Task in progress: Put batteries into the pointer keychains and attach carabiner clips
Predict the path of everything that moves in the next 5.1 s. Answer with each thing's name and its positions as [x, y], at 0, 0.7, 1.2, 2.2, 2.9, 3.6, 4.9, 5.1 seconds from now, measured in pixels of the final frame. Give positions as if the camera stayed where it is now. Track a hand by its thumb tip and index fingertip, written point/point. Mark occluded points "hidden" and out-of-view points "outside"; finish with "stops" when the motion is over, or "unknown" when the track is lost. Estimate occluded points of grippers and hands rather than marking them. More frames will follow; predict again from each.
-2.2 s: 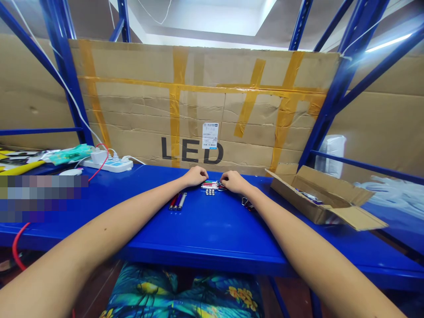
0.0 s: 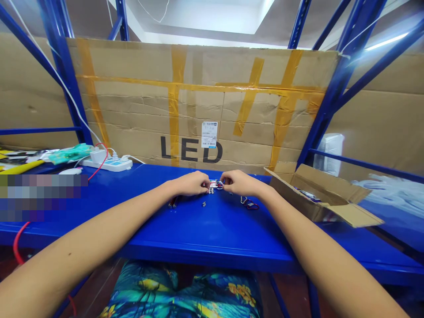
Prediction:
silver pointer keychain: [221, 184] [220, 184] [220, 182] [218, 178] [219, 182] [219, 176] stops
left hand: [206, 190]/[208, 192] [198, 189]/[204, 192] [198, 191]/[199, 193] [212, 176]/[217, 177] [206, 188]/[208, 189] [217, 182]/[217, 181] [217, 180]/[220, 179] [217, 179]/[220, 178]
right hand: [226, 188]/[222, 187] [225, 187]/[221, 187] [222, 183]/[217, 184] [220, 183]/[218, 181] [225, 184]/[219, 184] [224, 178]/[218, 178] [224, 178]/[219, 176] [225, 176]/[220, 175]

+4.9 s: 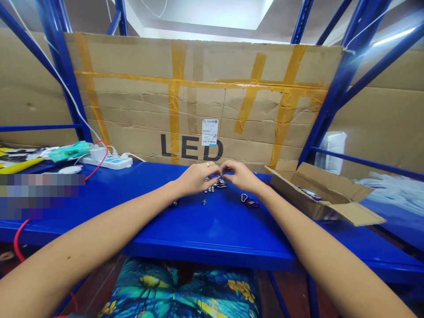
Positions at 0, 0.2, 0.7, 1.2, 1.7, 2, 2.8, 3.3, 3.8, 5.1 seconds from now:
left hand: [218, 178]/[220, 177] [218, 177]/[220, 176] [219, 177]/[219, 175] [218, 173]/[220, 174] [217, 172]/[218, 175] [217, 172]/[218, 174] [206, 183]/[208, 186] [219, 180]/[220, 177] stops

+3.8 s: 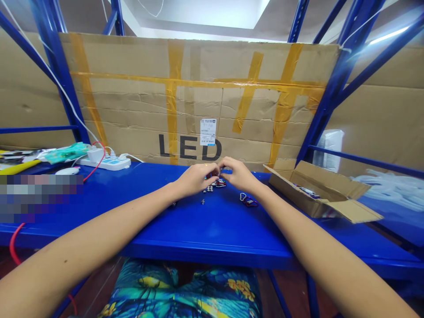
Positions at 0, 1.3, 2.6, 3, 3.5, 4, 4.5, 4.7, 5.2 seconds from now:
silver pointer keychain: [220, 173] [221, 172] [221, 172] [219, 175] [219, 185] [219, 181] stops
left hand: [217, 178]/[218, 177] [216, 176]/[219, 176] [210, 177]/[212, 177] [200, 188]/[203, 191] [199, 187]/[200, 189] [217, 180]/[218, 181] [218, 180]/[219, 181] [218, 180]/[219, 181] [209, 180]/[210, 181]
right hand: [223, 174]/[218, 173] [222, 173]/[220, 171] [225, 174]/[221, 171] [220, 177]/[220, 172] [222, 194]/[219, 190] [222, 189]/[220, 184] [221, 184]/[220, 182] [219, 185]/[220, 180] [223, 182]/[220, 179]

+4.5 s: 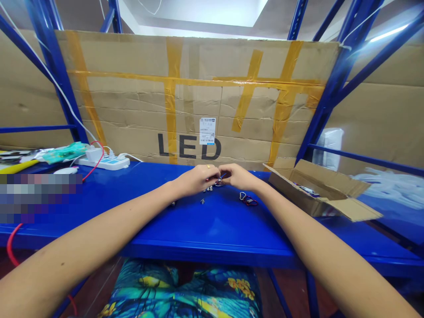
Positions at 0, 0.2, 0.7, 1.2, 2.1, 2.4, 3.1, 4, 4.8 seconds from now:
small metal end cap: [202, 201] [202, 201] [202, 201] [202, 201] [202, 201] [203, 200] [211, 168] [213, 170] [215, 170]
left hand: [217, 179]/[219, 180] [217, 179]/[218, 180] [208, 179]/[210, 181] [202, 191]/[202, 194] [207, 186]/[202, 187] [202, 200]/[199, 200] [209, 172]/[210, 172] [213, 172]/[213, 174] [215, 171]/[213, 174]
right hand: [220, 183]/[219, 181] [219, 184]/[219, 179] [222, 181]/[220, 178] [221, 185]/[218, 182] [219, 177]/[215, 174] [218, 178]/[214, 176] [217, 172]/[211, 171] [216, 176]/[219, 171] [222, 174]/[220, 170]

